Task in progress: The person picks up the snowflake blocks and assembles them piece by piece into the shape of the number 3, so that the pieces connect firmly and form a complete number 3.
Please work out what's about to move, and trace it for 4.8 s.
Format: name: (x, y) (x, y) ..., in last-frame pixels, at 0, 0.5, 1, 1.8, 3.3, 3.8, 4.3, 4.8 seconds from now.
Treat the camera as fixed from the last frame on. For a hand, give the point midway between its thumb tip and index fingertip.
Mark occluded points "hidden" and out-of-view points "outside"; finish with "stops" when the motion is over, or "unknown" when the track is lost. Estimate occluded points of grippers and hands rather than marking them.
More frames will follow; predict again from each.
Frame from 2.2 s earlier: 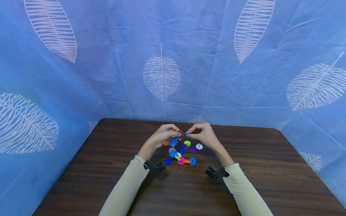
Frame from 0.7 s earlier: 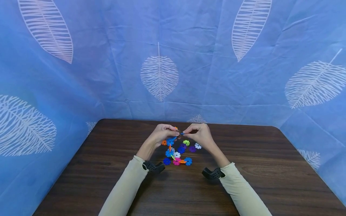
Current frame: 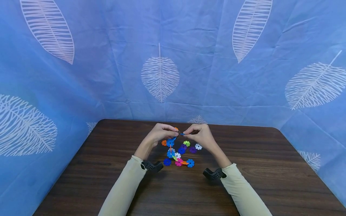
white snowflake block: (198, 146) (198, 146) (198, 146) (198, 146) (198, 147) (197, 147) (193, 138) (192, 136)
right hand: (188, 135) (188, 136) (187, 135) (191, 136) (201, 147) (201, 146) (197, 137) (196, 134)

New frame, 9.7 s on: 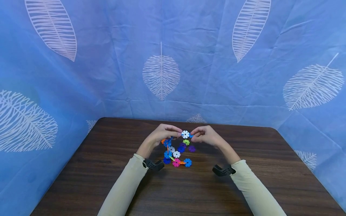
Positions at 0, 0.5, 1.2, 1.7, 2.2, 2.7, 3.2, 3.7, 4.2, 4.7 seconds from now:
purple snowflake block: (192, 148) (192, 148) (192, 149) (193, 148) (191, 136) (189, 132) (188, 132) stops
right hand: (196, 137) (196, 146) (196, 149) (196, 148) (193, 135) (193, 131) (191, 131) stops

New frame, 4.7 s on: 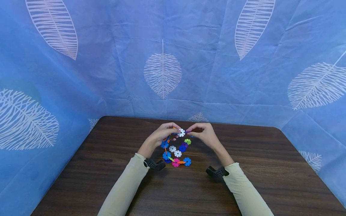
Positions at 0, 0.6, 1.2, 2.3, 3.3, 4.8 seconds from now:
dark blue snowflake block: (183, 148) (183, 148) (183, 148) (183, 148) (182, 149) (190, 137)
right hand: (191, 132) (191, 133) (191, 133) (192, 137) (186, 148) (194, 135)

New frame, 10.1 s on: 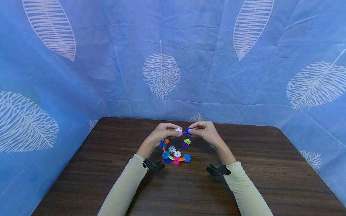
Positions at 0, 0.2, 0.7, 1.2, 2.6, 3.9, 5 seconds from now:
multicolored snowflake block chain: (166, 154) (166, 153) (164, 152) (162, 149) (164, 128) (160, 125) (162, 122)
purple snowflake block: (184, 131) (184, 131) (184, 131) (185, 131) (184, 137) (181, 144) (180, 144)
dark blue snowflake block: (189, 131) (190, 131) (189, 132) (189, 133) (187, 141) (180, 149) (179, 149)
purple snowflake block: (184, 145) (184, 145) (184, 145) (184, 145) (184, 145) (185, 145) (188, 136)
right hand: (193, 129) (193, 129) (193, 130) (194, 130) (192, 140) (188, 144) (191, 135)

